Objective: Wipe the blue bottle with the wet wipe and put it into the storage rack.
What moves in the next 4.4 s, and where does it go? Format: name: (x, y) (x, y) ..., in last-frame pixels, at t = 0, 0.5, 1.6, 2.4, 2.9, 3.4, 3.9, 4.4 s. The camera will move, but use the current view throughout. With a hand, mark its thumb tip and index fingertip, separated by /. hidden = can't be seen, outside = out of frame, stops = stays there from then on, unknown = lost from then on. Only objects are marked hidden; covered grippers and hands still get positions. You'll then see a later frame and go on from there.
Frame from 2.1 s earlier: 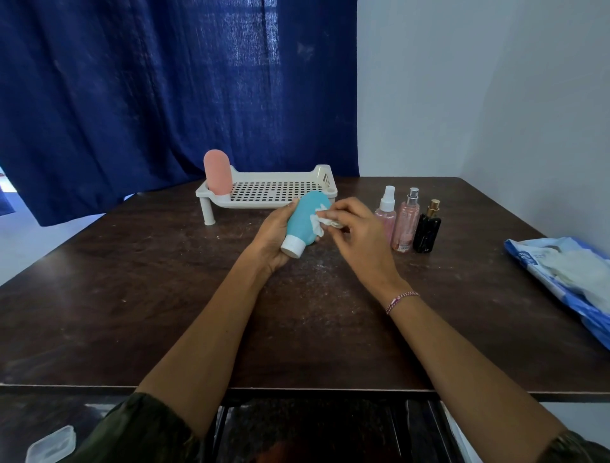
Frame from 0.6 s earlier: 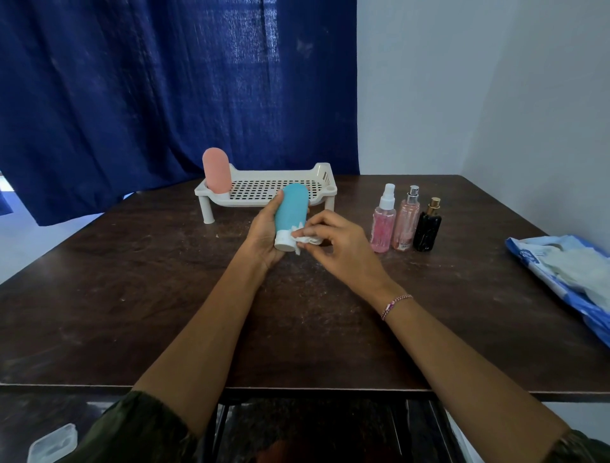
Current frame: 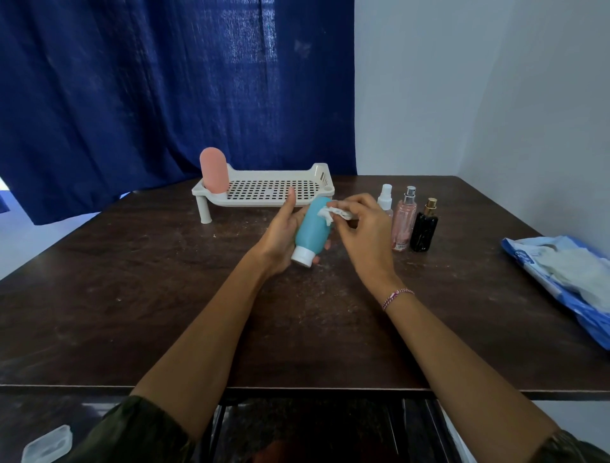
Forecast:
blue squeeze bottle with white cap: (313, 230) (317, 237) (316, 237) (319, 233) (295, 208) (294, 203) (297, 203) (300, 202)
crumpled white wet wipe: (332, 214) (332, 211) (331, 216) (347, 203) (313, 220) (318, 223) (313, 218) (330, 204)
left hand: (297, 189)/(337, 206) (303, 192)/(344, 208) (305, 192)/(334, 201) (323, 212)/(336, 204) (287, 189)/(294, 182) (284, 186)/(288, 189) (298, 192)/(289, 181) (289, 187)/(289, 183)
right hand: (334, 213)/(336, 198) (335, 213)/(335, 197) (335, 214)/(332, 202) (342, 202)/(345, 190) (313, 224)/(312, 205) (315, 229)/(312, 213) (320, 226)/(314, 208) (332, 209)/(332, 200)

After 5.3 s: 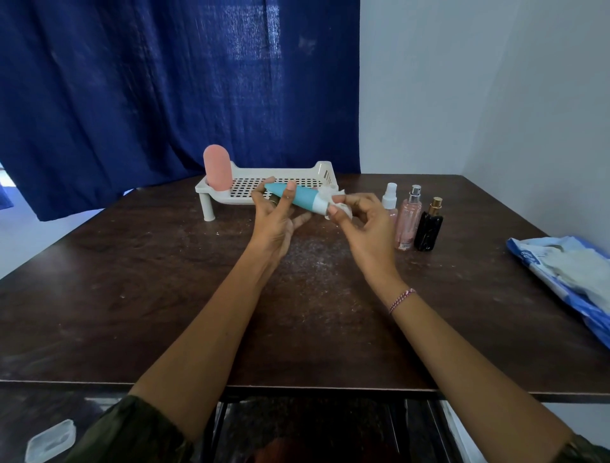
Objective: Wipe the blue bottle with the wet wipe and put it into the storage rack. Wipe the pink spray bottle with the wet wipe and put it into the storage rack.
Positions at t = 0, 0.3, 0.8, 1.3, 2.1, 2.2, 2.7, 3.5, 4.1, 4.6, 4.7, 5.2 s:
blue squeeze bottle with white cap: (299, 196) (296, 196) (289, 195) (294, 199) (316, 208) (316, 203) (261, 163) (245, 170) stops
crumpled white wet wipe: (335, 203) (331, 218) (322, 233) (317, 258) stops
left hand: (295, 186)/(277, 179) (291, 186)/(270, 177) (293, 188)/(265, 172) (314, 200)/(278, 169) (318, 205)/(302, 189) (314, 203)/(300, 188) (256, 165)/(246, 162) (230, 177)/(226, 171) (233, 181)/(226, 174) (230, 172)/(222, 159) (235, 170)/(228, 158) (316, 170)/(311, 158)
right hand: (332, 208)/(335, 197) (326, 215)/(325, 205) (319, 222)/(327, 222) (325, 227)/(330, 227) (326, 224)/(330, 207) (327, 219)/(333, 203) (273, 175)/(278, 164) (256, 181)/(260, 173) (255, 182)/(260, 174) (267, 176)/(279, 160) (272, 174)/(284, 157) (332, 175)/(333, 157)

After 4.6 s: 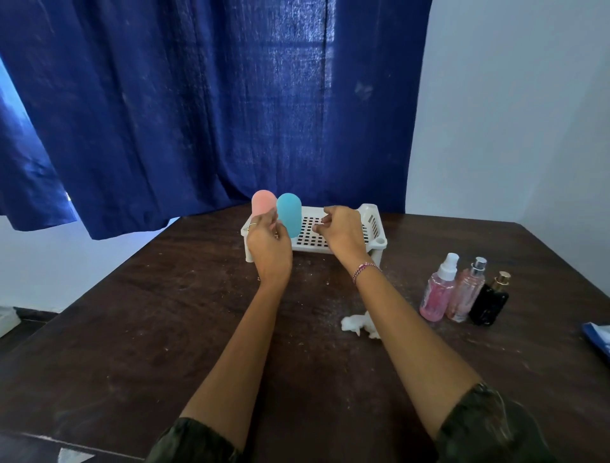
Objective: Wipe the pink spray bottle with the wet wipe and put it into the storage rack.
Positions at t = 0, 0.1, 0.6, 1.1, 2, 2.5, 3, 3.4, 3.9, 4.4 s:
crumpled white wet wipe: (359, 325) (359, 325) (359, 325) (359, 325) (359, 325) (359, 325) (359, 325) (371, 310) (370, 276) (356, 274)
pink spray bottle with white nozzle: (437, 291) (437, 291) (437, 291) (440, 293) (392, 273) (356, 277) (356, 281) (350, 281) (348, 282) (345, 286)
left hand: (278, 221)/(271, 207) (284, 221)/(277, 207) (372, 238)/(366, 222) (441, 253)/(441, 234) (400, 240)/(395, 229) (365, 248)/(355, 238) (364, 258)/(355, 241) (357, 253)/(354, 234) (354, 253)/(358, 240) (352, 250)/(357, 244)
right hand: (314, 225)/(327, 208) (320, 226)/(332, 207) (388, 243)/(390, 222) (476, 253)/(467, 239) (413, 247)/(413, 229) (369, 277)/(371, 258) (373, 308)/(374, 302) (376, 314)/(373, 300) (368, 280)/(373, 265) (357, 283)/(358, 260)

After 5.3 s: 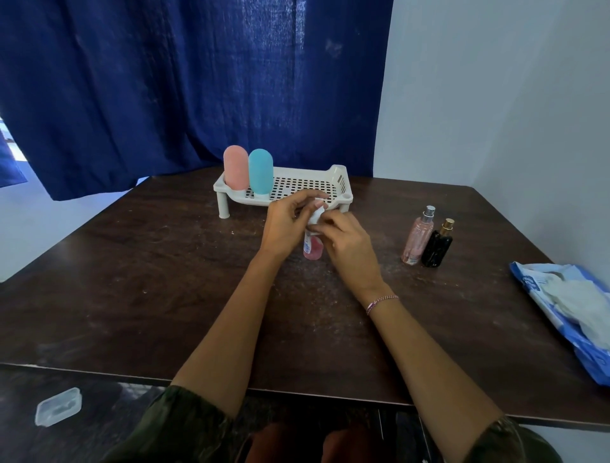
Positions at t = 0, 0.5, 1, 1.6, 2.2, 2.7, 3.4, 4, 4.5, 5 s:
crumpled white wet wipe: (315, 218) (314, 237) (318, 254) (326, 228) (321, 237) (324, 226) (316, 247) (316, 243) (318, 227) (309, 260)
right hand: (317, 239)/(313, 225) (317, 249)/(311, 233) (320, 263)/(314, 254) (335, 238)/(329, 222) (326, 246)/(322, 233) (332, 240)/(327, 222) (323, 254)/(318, 241) (322, 250)/(318, 237) (326, 237)/(323, 222) (316, 259)/(310, 248)

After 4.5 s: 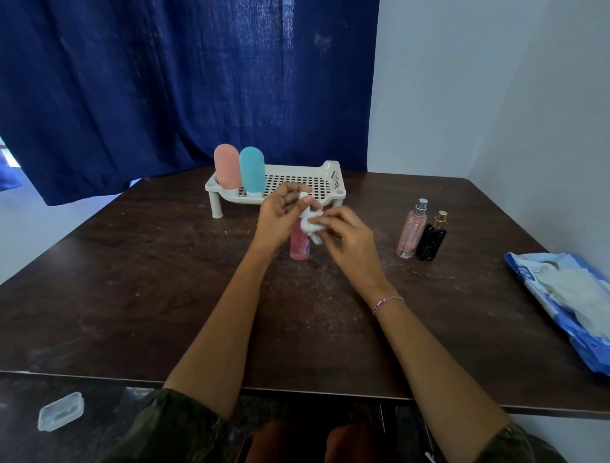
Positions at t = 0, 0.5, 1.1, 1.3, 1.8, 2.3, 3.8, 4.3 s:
crumpled white wet wipe: (311, 223) (304, 256) (317, 227) (309, 230) (305, 240) (312, 257) (310, 227) (328, 224)
right hand: (318, 233)/(315, 218) (310, 255)/(303, 244) (325, 231)/(319, 216) (315, 235)/(311, 218) (314, 245)/(308, 233) (319, 256)/(312, 247) (317, 237)/(312, 219) (328, 228)/(325, 213)

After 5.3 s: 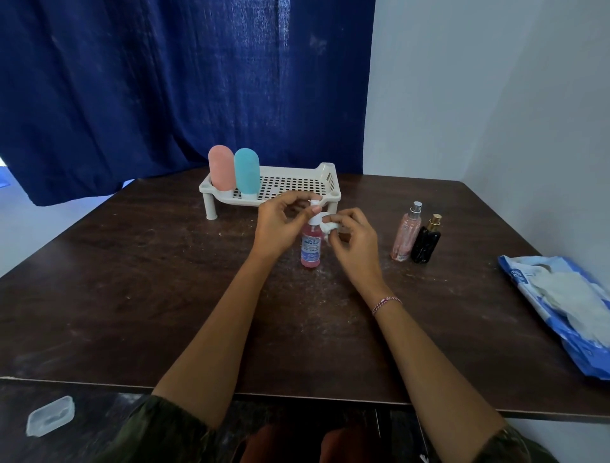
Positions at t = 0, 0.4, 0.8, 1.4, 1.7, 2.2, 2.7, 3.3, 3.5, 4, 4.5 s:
crumpled white wet wipe: (327, 225) (313, 229) (312, 256) (308, 255) (323, 253) (326, 226) (316, 255) (327, 228) (321, 229) (333, 220) (325, 210)
pink spray bottle with white nozzle: (312, 239) (312, 238) (314, 230) (302, 226) (298, 229) (317, 244) (300, 234) (310, 227) (295, 216) (306, 214) (301, 209)
left hand: (314, 207)/(313, 194) (316, 207)/(308, 195) (318, 209)/(309, 193) (300, 204)/(291, 193) (292, 202)/(284, 194) (313, 213)/(313, 199) (294, 207)/(294, 196) (297, 200)/(296, 190) (277, 193)/(273, 187) (289, 202)/(286, 201) (298, 198)/(282, 201)
right hand: (332, 230)/(325, 218) (316, 238)/(317, 227) (318, 257)/(316, 247) (317, 257)/(307, 247) (330, 254)/(321, 246) (333, 232)/(327, 217) (321, 257)/(312, 248) (329, 235)/(324, 220) (322, 235)/(319, 222) (331, 227)/(339, 211) (330, 222)/(330, 206)

